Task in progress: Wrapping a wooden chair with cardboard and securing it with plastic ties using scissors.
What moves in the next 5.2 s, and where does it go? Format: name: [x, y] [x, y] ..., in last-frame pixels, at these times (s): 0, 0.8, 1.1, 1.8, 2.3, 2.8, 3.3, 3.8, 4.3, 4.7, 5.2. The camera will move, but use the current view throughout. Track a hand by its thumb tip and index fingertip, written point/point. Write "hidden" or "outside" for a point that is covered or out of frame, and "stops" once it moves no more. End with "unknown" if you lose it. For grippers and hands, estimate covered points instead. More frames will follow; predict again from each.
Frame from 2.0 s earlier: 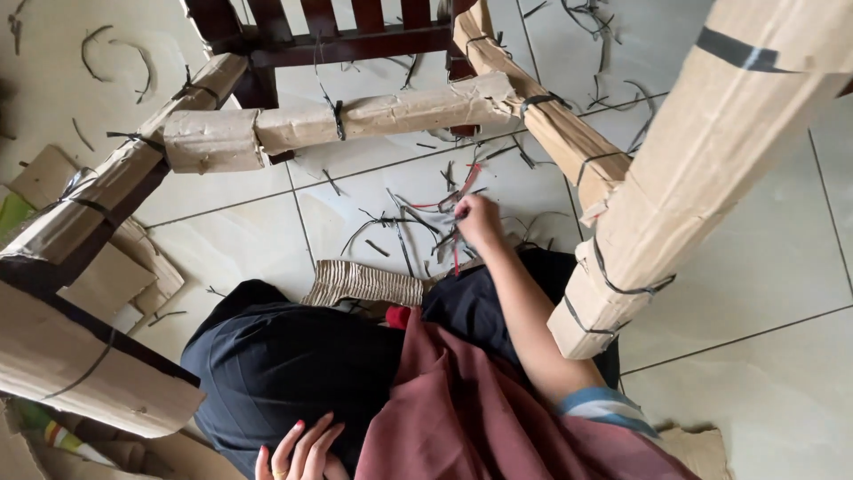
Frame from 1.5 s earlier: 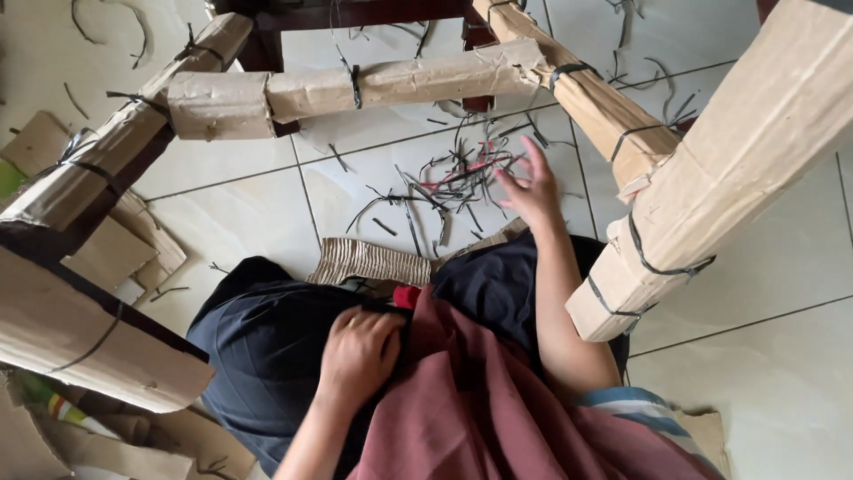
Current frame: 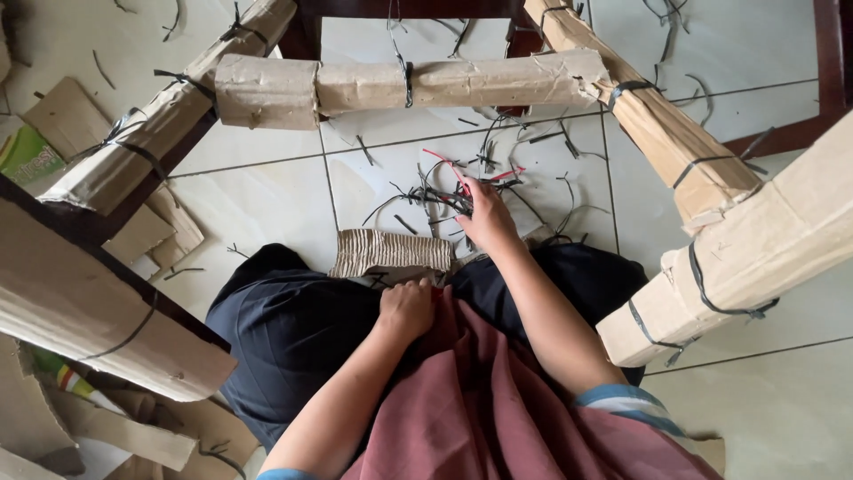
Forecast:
pile of black and red tie scraps: [460, 193] [454, 190] [471, 189] [465, 210] stops
short black plastic tie: hidden hidden hidden [462, 248] [464, 229] [446, 237] [453, 243] [464, 243] [462, 242] [460, 244] hidden
left hand: [424, 301]/[420, 291] [424, 305]/[423, 292] [425, 306]/[426, 293] [460, 246]/[460, 243] [433, 224]/[439, 226] [444, 229]/[447, 231] [449, 230]/[449, 231] [455, 243]/[458, 235] [458, 245]/[455, 238] [456, 249]/[452, 245] [435, 259]/[427, 257]
right hand: [460, 221]/[466, 181] [448, 215]/[455, 209] [459, 221]/[462, 222] [470, 258]/[465, 246] [493, 221]/[499, 209] [447, 248]/[446, 239] [460, 251]/[464, 246] [470, 248]/[469, 240] [467, 245]/[465, 240] [464, 247]/[464, 242] [488, 233]/[489, 231]

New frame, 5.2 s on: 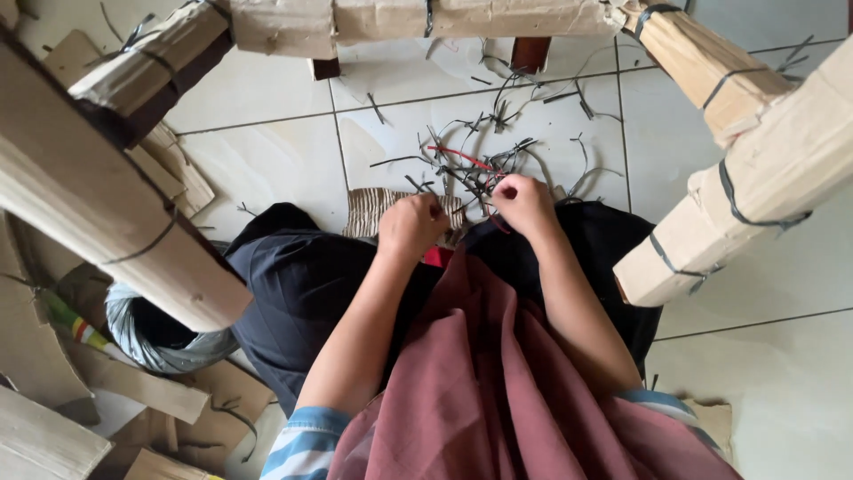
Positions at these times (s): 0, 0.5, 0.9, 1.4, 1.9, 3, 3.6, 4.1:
roll of grey plastic twine: [167, 317] [167, 317] [167, 317] [167, 317] [167, 317] [167, 317] [160, 319] [154, 341]
small corrugated cardboard piece: [380, 212] [401, 212] [389, 224] [381, 219] [417, 224] [384, 227] stops
pile of black and red tie scraps: [480, 163] [458, 165] [488, 136] [478, 119] [514, 114] [522, 122] stops
left hand: [443, 219]/[434, 218] [437, 242]/[435, 232] [419, 244]/[413, 241] [413, 235]/[409, 235] [404, 224]/[386, 225] [317, 325]/[313, 311] [205, 355]/[161, 330] [222, 366]/[169, 367]
right hand: [495, 197]/[495, 197] [475, 188]/[476, 174] [477, 170]/[482, 141] [471, 157]/[456, 135] [452, 161]/[441, 130] [473, 238]/[468, 224] [461, 243]/[446, 231] [423, 238]/[432, 231]

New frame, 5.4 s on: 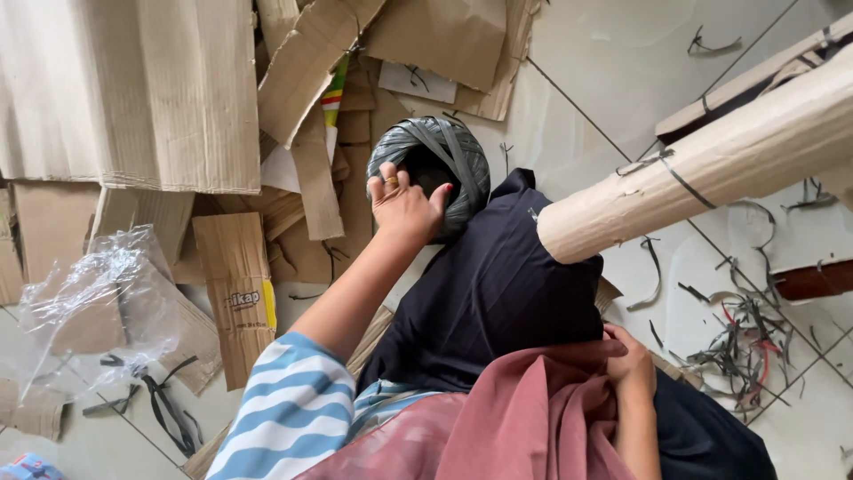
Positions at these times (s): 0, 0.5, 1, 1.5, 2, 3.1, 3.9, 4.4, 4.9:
left hand: [447, 187]/[404, 194] [428, 201]/[435, 198] [529, 352]/[575, 329] [547, 403]/[597, 366] [550, 405]/[565, 402] [542, 357]/[538, 347] [625, 361]/[621, 365] [625, 345]/[620, 355] [617, 385]/[614, 378]
right hand: [602, 334]/[602, 329] [599, 342]/[599, 327] [600, 348]/[600, 331] [654, 386]/[665, 361] [620, 384]/[635, 370] [669, 371]/[675, 367] [634, 399]/[640, 381] [665, 388]/[661, 382] [679, 391]/[681, 386]

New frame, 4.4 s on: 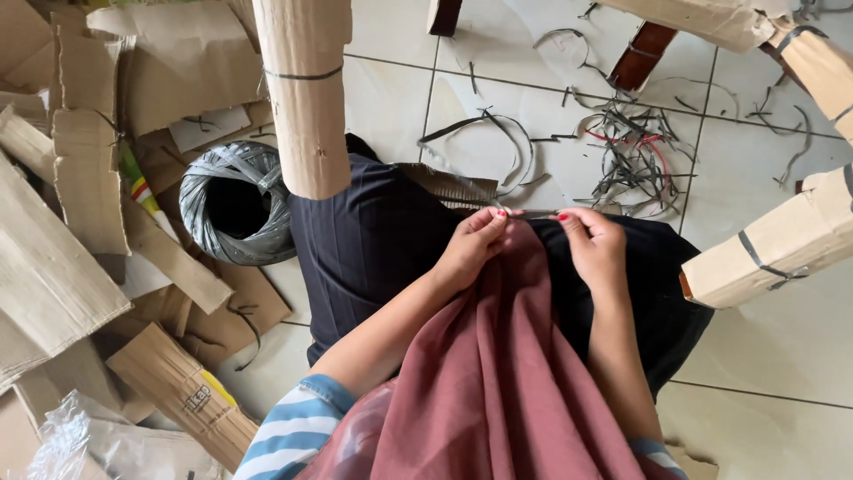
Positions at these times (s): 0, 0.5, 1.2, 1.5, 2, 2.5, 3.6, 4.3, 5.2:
roll of grey plastic twine: [240, 203] [240, 203] [240, 203] [240, 203] [240, 203] [240, 203] [240, 203] [240, 203] [222, 207]
left hand: [504, 209]/[510, 219] [517, 245]/[516, 241] [480, 189]/[494, 165] [494, 231]/[503, 223] [479, 256]/[483, 243] [470, 279]/[477, 265] [478, 291]/[472, 296] [496, 277]/[501, 280] [478, 312]/[483, 308]
right hand: [560, 216]/[557, 214] [562, 210]/[559, 204] [478, 220]/[485, 212] [477, 224]/[473, 223] [495, 218]/[496, 216] [515, 259]/[523, 263] [428, 240]/[412, 229] [216, 297]/[163, 260] [254, 268]/[190, 236]

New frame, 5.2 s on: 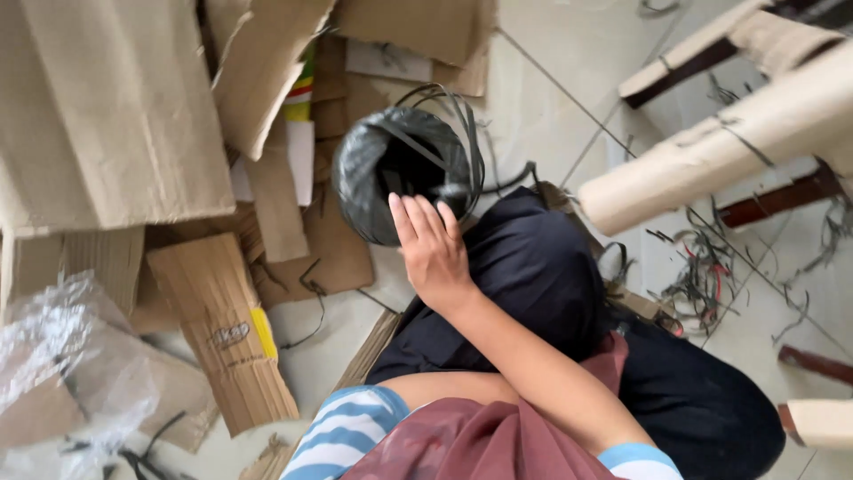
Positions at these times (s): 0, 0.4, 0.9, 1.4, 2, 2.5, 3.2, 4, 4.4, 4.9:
roll of grey plastic twine: [404, 176] [380, 215] stops
black-handled scissors: [661, 321] [661, 321] [661, 321] [661, 321] [609, 359] [594, 427] [605, 460] [619, 351] [678, 310] [584, 383]
left hand: [530, 365]/[529, 361] [549, 377]/[548, 370] [578, 405]/[601, 380] [518, 423]/[515, 420] [490, 378]/[484, 369] [511, 392]/[505, 391] [613, 430]/[641, 443] [599, 365]/[651, 340] [600, 328]/[602, 329] [611, 291]/[620, 290]
right hand: [402, 245]/[391, 197] [484, 343]/[472, 339] [609, 441]/[616, 434] outside [625, 380]/[625, 365] [588, 446]/[577, 450] [616, 471]/outside [598, 368]/[592, 383] [669, 337]/[671, 348] [594, 415]/[560, 413]

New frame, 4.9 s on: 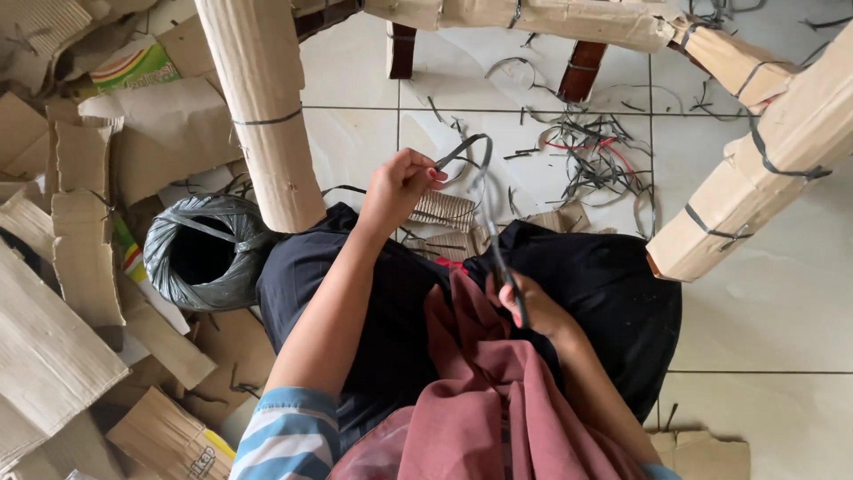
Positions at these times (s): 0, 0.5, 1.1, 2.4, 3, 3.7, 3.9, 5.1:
black-handled scissors: [498, 260] [476, 243] [473, 239] [573, 151] [507, 204] [516, 176] [495, 214] [470, 216]
left hand: [427, 173]/[434, 166] [457, 198]/[434, 146] [455, 195]/[433, 150] [407, 183]/[413, 184] [411, 183]/[430, 162] [441, 197]/[445, 198] [420, 188]/[435, 180] [452, 173]/[454, 178]
right hand: [503, 279]/[495, 298] [471, 271]/[471, 283] [474, 268]/[484, 289] [571, 174]/[581, 180] [473, 241]/[482, 235] [497, 199]/[507, 214] [473, 235]/[487, 245] [468, 239]/[471, 277]

